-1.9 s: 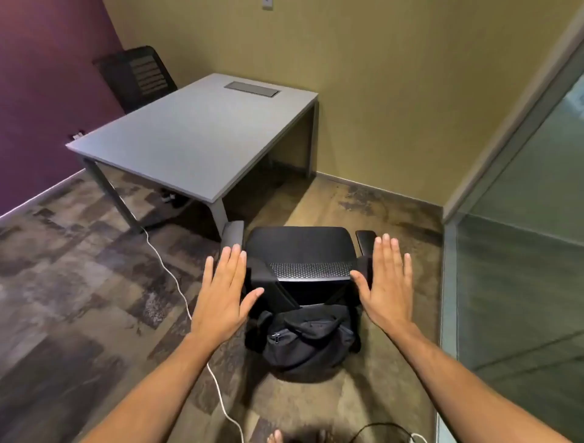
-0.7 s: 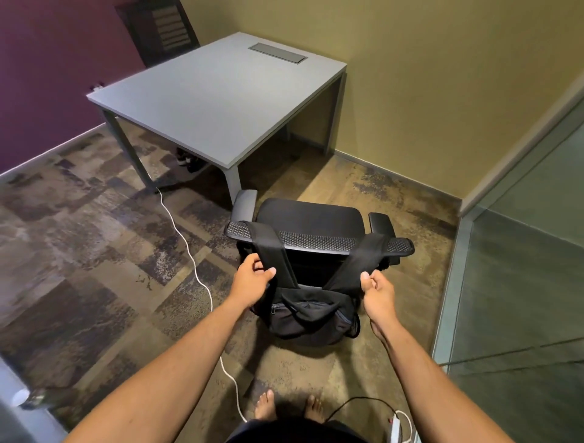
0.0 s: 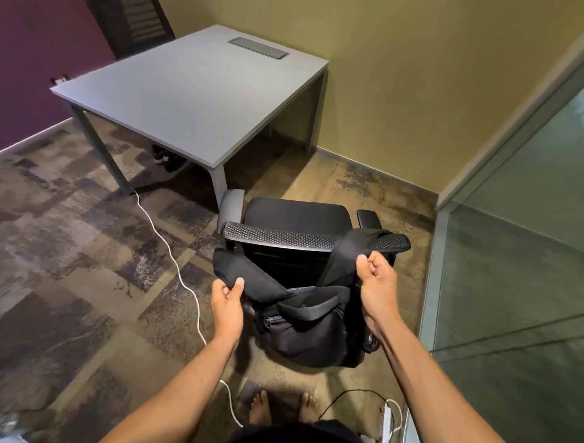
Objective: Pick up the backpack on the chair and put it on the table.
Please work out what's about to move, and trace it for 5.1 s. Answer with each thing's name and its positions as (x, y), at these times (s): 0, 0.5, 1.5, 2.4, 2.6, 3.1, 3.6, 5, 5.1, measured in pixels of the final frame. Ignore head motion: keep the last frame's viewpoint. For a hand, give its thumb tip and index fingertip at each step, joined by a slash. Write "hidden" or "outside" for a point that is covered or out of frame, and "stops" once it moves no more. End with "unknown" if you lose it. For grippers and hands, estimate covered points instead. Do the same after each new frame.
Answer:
black backpack: (306, 324) (363, 322) (532, 284) (500, 170) (490, 149) (472, 102) (429, 73) outside outside
left hand: (242, 283)/(231, 293) (322, 307)/(327, 291) (493, 234)/(505, 236) (479, 132)/(485, 131) (464, 119)/(466, 120) (447, 78)/(452, 72) (405, 53)/(410, 47) outside outside
right hand: (359, 256)/(366, 276) (437, 261)/(440, 274) outside (549, 151)/(553, 149) (535, 127)/(541, 123) (496, 80)/(500, 77) (445, 48)/(449, 44) outside outside

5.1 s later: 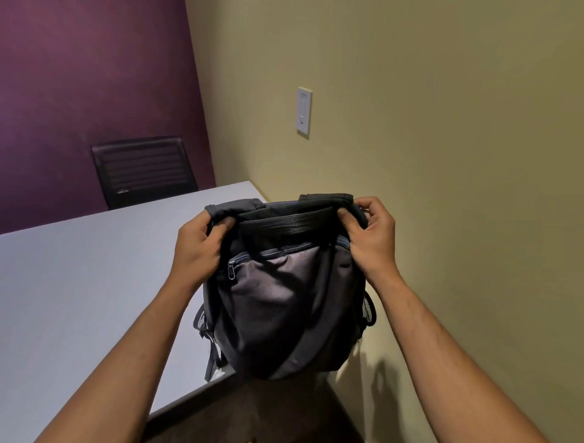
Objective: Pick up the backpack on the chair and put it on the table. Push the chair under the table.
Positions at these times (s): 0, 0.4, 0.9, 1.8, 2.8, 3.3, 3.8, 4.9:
black backpack: (285, 288) (266, 235) (278, 219) (305, 221) (316, 214) (316, 214) hidden hidden
left hand: (230, 217)/(239, 209) (237, 168)/(246, 161) (275, 152)/(282, 150) (305, 173)/(302, 154) (160, 229)/(145, 218) (77, 307)/(40, 306) outside unknown
right hand: (338, 207)/(348, 208) (320, 177)/(325, 177) (331, 175)/(336, 180) (354, 186)/(372, 178) (208, 212)/(216, 199) (139, 246)/(141, 227) outside unknown

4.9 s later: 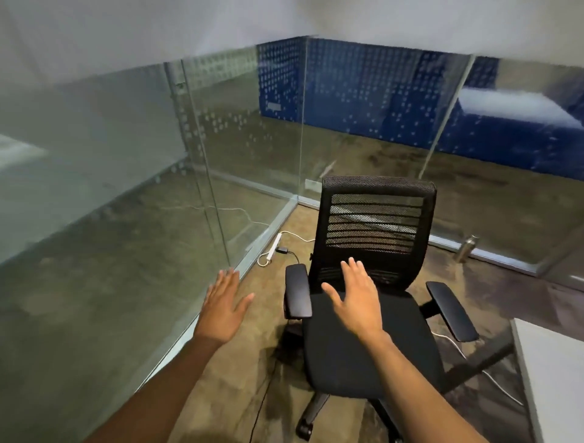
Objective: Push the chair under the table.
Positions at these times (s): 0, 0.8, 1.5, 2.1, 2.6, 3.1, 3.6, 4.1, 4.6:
left hand: (250, 292)/(234, 268) (211, 253)/(194, 238) (195, 198)/(187, 190) (225, 166)/(220, 157) (255, 138)/(252, 129) (286, 129)/(285, 121) (319, 125)/(318, 118) (355, 124)/(358, 117) (392, 126)/(399, 122)
right hand: (325, 282)/(345, 260) (271, 239)/(287, 219) (250, 200)/(270, 188) (263, 168)/(280, 160) (283, 148)/(300, 143) (308, 136)/(324, 132) (344, 131)/(360, 128) (380, 133)/(397, 133) (414, 136)/(432, 140)

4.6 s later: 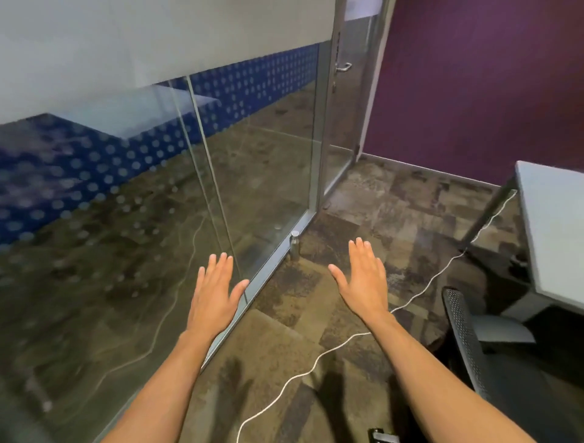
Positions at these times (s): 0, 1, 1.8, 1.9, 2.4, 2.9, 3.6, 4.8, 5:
black mesh-back office chair: (497, 375) (497, 375) (497, 375) (497, 375) (538, 394) outside outside outside outside
left hand: (243, 279)/(228, 256) (419, 269)/(419, 241) (491, 337)/(514, 320) (490, 344)/(512, 329) (512, 349)/(503, 348) (555, 362)/(528, 360) outside outside outside
right hand: (333, 263)/(354, 242) (516, 311)/(564, 313) outside outside outside outside outside outside outside

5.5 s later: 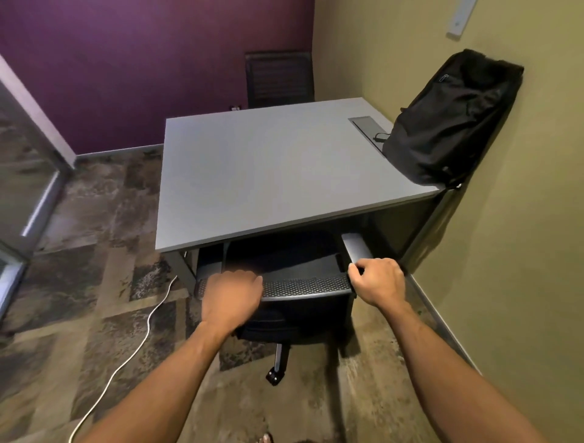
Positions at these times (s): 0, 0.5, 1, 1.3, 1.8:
black mesh-back office chair: (290, 288) (310, 252) (321, 225) (330, 216) (340, 215)
left hand: (258, 275)/(252, 291) (282, 237)/(276, 253) (296, 209)/(290, 226) (303, 200)/(297, 213) (302, 205)/(301, 216)
right hand: (353, 264)/(362, 276) (361, 223)/(369, 238) (363, 195)/(375, 210) (367, 187)/(376, 200) (369, 189)/(378, 203)

